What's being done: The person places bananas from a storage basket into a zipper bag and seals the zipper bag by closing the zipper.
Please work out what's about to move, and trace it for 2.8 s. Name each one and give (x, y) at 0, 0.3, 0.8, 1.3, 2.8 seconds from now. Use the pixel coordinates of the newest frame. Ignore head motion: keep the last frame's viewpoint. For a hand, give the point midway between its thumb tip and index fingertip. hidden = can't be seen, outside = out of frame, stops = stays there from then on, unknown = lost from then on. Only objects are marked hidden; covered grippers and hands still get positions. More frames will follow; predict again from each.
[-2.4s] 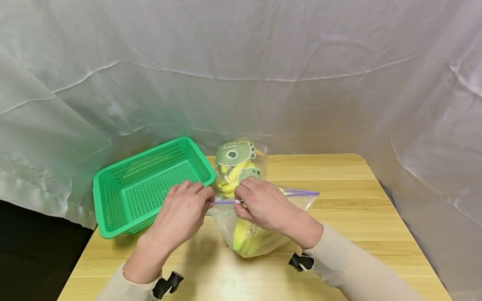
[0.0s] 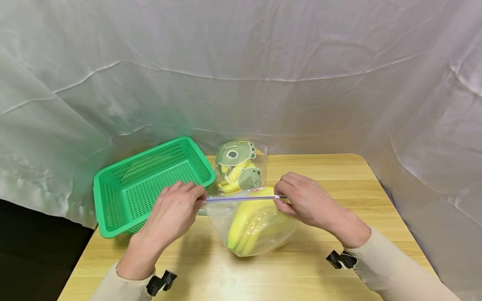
clear purple-zip bag of bananas: (256, 222) (256, 222) (254, 222) (261, 222) (307, 208)
right hand: (279, 198) (285, 197) (298, 196) (316, 196) (323, 208)

